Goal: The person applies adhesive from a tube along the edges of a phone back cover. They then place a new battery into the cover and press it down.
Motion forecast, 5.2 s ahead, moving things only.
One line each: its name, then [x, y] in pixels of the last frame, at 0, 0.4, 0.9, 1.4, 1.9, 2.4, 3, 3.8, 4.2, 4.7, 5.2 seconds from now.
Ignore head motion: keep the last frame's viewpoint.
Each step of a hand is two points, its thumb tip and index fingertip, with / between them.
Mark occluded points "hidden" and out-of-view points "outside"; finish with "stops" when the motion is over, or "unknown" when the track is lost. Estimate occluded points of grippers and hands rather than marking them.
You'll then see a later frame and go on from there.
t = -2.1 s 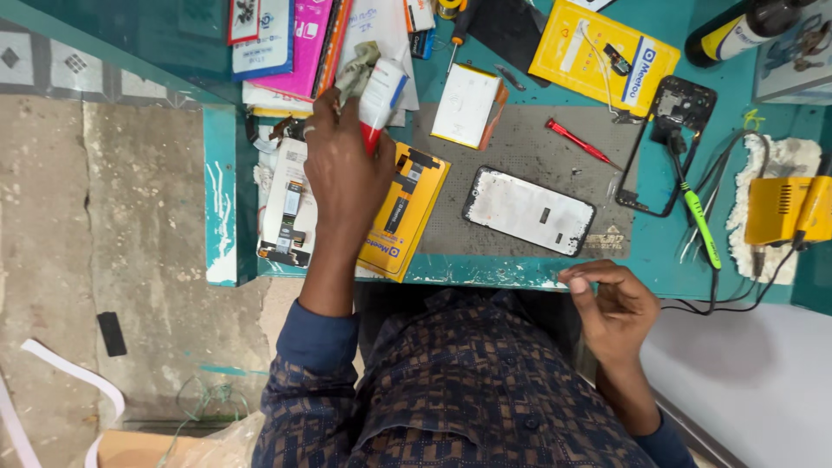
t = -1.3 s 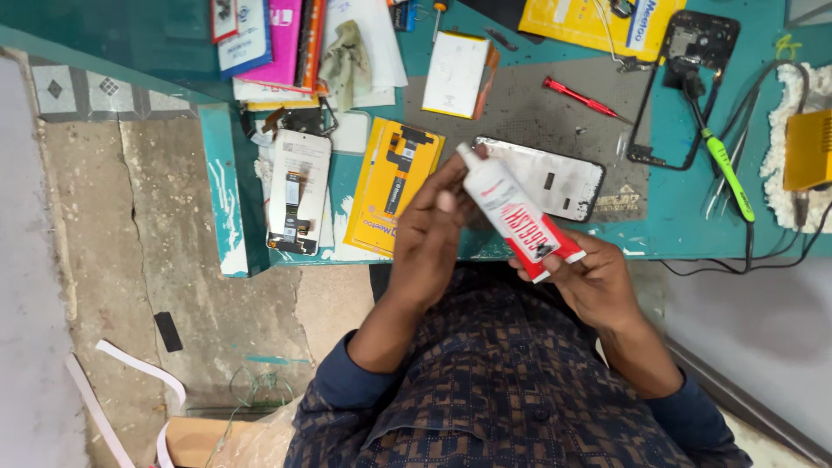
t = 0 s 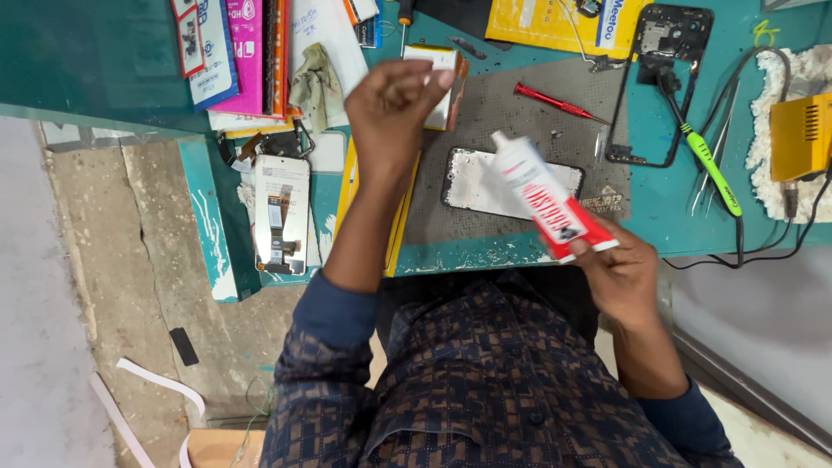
white and red glue tube: [546, 198] [611, 181] [573, 195] [544, 218] [532, 230] [534, 232] [521, 243] [537, 244] [527, 245] [611, 215] [635, 130]
small white tube cap: [430, 78] [478, 88] stops
stained pale green cloth: [316, 85] [316, 85] [318, 80] [455, 137] [470, 147] [469, 162] [457, 160] [460, 169] [468, 171] [324, 71] [322, 59]
left hand: [451, 87]/[435, 71] [453, 84]/[437, 57] [304, 89]/[301, 87] [423, 158]/[423, 139] [438, 177]/[432, 143] [441, 194]/[427, 129] [436, 190]/[401, 175] [430, 184]/[399, 143] [441, 205]/[414, 168] [282, 34]/[272, 40] [479, 240]/[448, 203]
right hand: [574, 241]/[571, 211] [627, 231]/[623, 203] [600, 243]/[591, 210] [584, 263]/[571, 224] [573, 273]/[557, 234] [580, 272]/[562, 240] [569, 283]/[585, 251] [583, 289]/[566, 246] [569, 284]/[560, 242] [644, 271]/[632, 240] [657, 191]/[637, 154]

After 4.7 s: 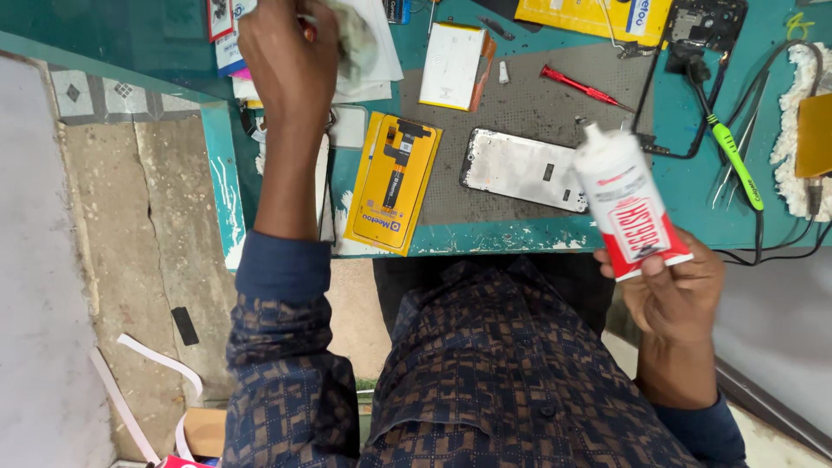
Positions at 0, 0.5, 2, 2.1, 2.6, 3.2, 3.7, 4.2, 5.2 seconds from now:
white and red glue tube: [625, 202] [656, 116] [574, 117] [568, 114] [601, 118] [637, 162] [557, 179] [533, 177] [525, 170]
black-edged silver phone cover: [528, 170] [528, 170] [534, 175] [534, 172] [534, 169] [527, 160] [503, 172] [493, 167] [480, 171]
left hand: outside/[305, 4] [492, 218]/[464, 179] [531, 180]/[486, 99] [538, 177]/[491, 92] [549, 181]/[548, 141] [530, 256]/[522, 146] [516, 263]/[475, 165] [512, 267]/[471, 168] [512, 265]/[480, 176]
right hand: [655, 258]/[644, 228] [674, 177]/[656, 141] [606, 169]/[584, 140] [598, 165]/[578, 139] [628, 175]/[613, 143] [672, 210]/[661, 176] [593, 218]/[596, 186] [568, 218]/[570, 177] [565, 218]/[564, 171]

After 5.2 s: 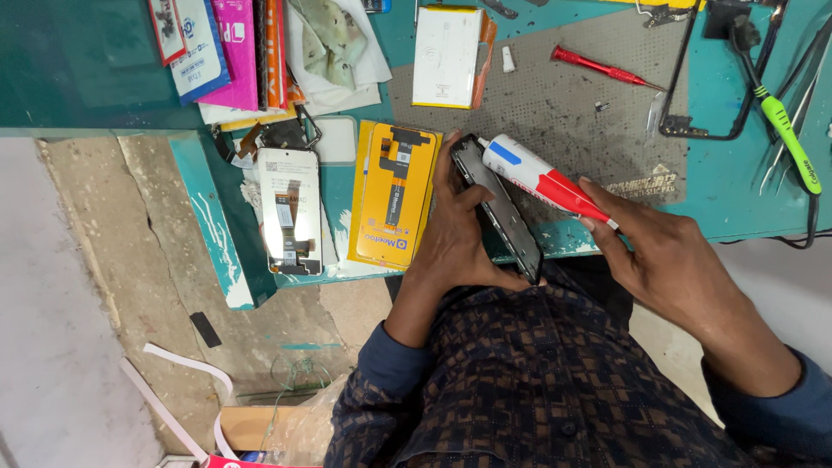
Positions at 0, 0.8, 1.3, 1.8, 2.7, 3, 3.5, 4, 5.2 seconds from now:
white and red glue tube: [541, 179] [540, 178] [539, 176] [541, 183] [552, 198] [555, 203] [560, 210] [564, 217] [581, 240]
left hand: [533, 281]/[490, 188] [535, 283]/[492, 192] [531, 284]/[495, 189] [532, 282]/[488, 190] [537, 283]/[475, 167] [536, 284]/[478, 167] [537, 285]/[475, 171] [535, 283]/[476, 168] [539, 280]/[475, 162]
right hand: [590, 230]/[585, 178] [599, 234]/[586, 180] [604, 236]/[587, 180] [610, 238]/[594, 185] [622, 250]/[605, 202] [627, 255]/[613, 209] [629, 261]/[615, 218] [636, 273]/[621, 226] [656, 297]/[636, 247]

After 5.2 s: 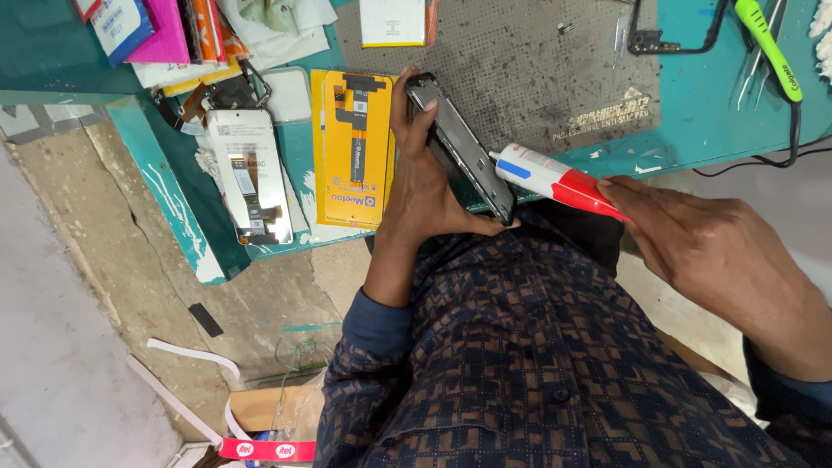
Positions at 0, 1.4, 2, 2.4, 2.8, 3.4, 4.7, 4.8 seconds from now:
white and red glue tube: [556, 181] [582, 215] [586, 221] [715, 99] outside outside [535, 139] [533, 138]
black-edged silver phone cover: [460, 147] [459, 145] [458, 143] [453, 163] [506, 157] [520, 154] [426, 179] [425, 179]
left hand: [516, 226]/[433, 99] [517, 223]/[435, 99] [514, 221]/[439, 106] [527, 257]/[386, 130] [561, 211]/[413, 128] [517, 256]/[490, 64] [486, 208]/[380, 168] [484, 208]/[378, 171]
right hand: [635, 232]/[611, 181] [659, 260]/[641, 217] [671, 265]/[651, 223] [766, 175]/[739, 151] [700, 98]/[653, 62] [714, 75]/[657, 40] [582, 169]/[582, 142] [580, 169]/[582, 139]

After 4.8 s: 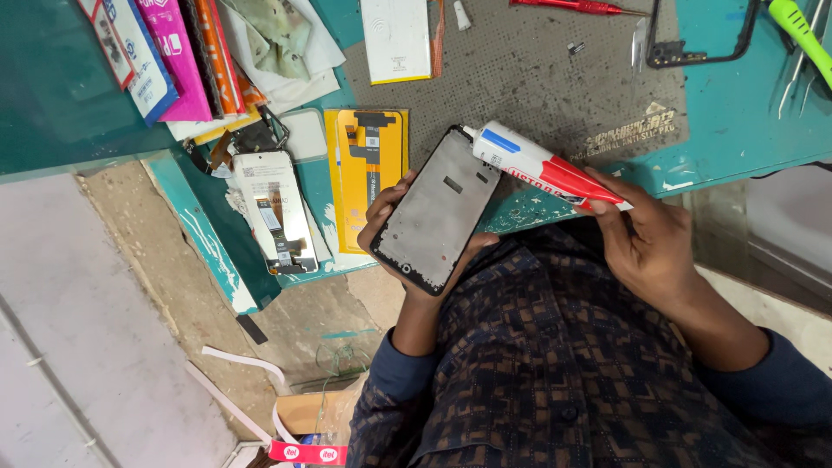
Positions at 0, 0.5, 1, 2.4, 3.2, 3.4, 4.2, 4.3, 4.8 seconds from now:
white and red glue tube: [543, 166] [599, 166] [625, 204] [648, 138] [643, 137] [652, 142] [563, 173] [565, 173] [658, 131]
stained pale green cloth: [274, 35] [274, 35] [274, 35] [274, 35] [274, 35] [276, 26] [448, 110] [451, 106] [520, 105]
black-edged silver phone cover: [438, 209] [416, 231] [432, 266] [502, 176] stops
left hand: [497, 238]/[391, 210] [473, 280]/[377, 207] [502, 315]/[385, 256] [537, 223]/[433, 172] [309, 77]/[265, 55] [279, 48]/[261, 44] [454, 156]/[448, 127] [453, 149]/[448, 131] [488, 111]/[474, 69]
right hand: [593, 197]/[594, 166] [663, 212]/[655, 183] [683, 246]/[680, 210] [705, 188]/[683, 163] [712, 182]/[675, 169] [715, 188]/[679, 168] [645, 194]/[608, 178] [644, 195]/[609, 178] [796, 140]/[718, 135]

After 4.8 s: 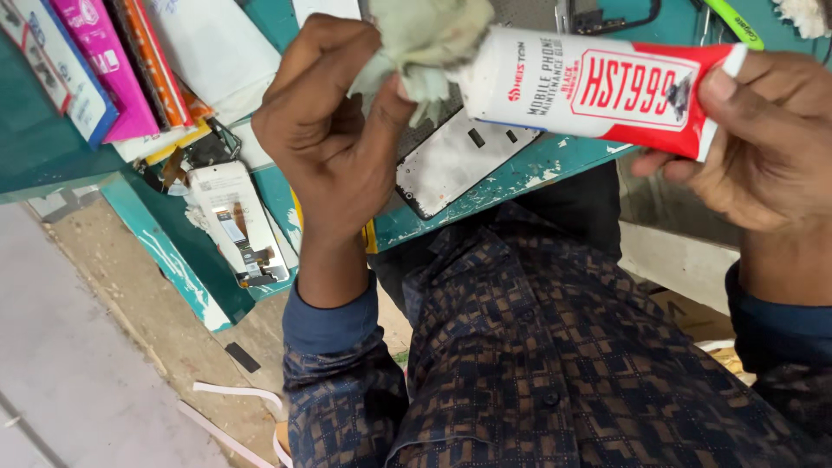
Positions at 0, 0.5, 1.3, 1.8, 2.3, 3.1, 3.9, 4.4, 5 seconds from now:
white and red glue tube: [598, 86] [700, 27] [661, 59] [551, 131] [520, 133] [513, 129] [508, 132] [514, 139] [527, 148]
stained pale green cloth: [426, 39] [165, 27] [190, 22] stops
black-edged silver phone cover: [468, 149] [468, 149] [466, 147] [408, 174] [404, 170] [403, 169] [412, 172] [419, 173] [424, 175]
left hand: [416, 71]/[396, 30] [181, 18]/[163, 12] [437, 212]/[373, 140] [433, 239]/[288, 212] [426, 239]/[274, 212] [429, 243]/[275, 217] [445, 251]/[299, 230] [456, 264]/[320, 243] [464, 267]/[337, 250]
right hand: [723, 73]/[655, 82] [805, 80]/[739, 74] [752, 96]/[700, 81] [608, 162]/[606, 126] [570, 160]/[570, 123] [561, 156]/[565, 121] [565, 166]/[559, 126] [578, 177]/[567, 134] [601, 190]/[581, 144]

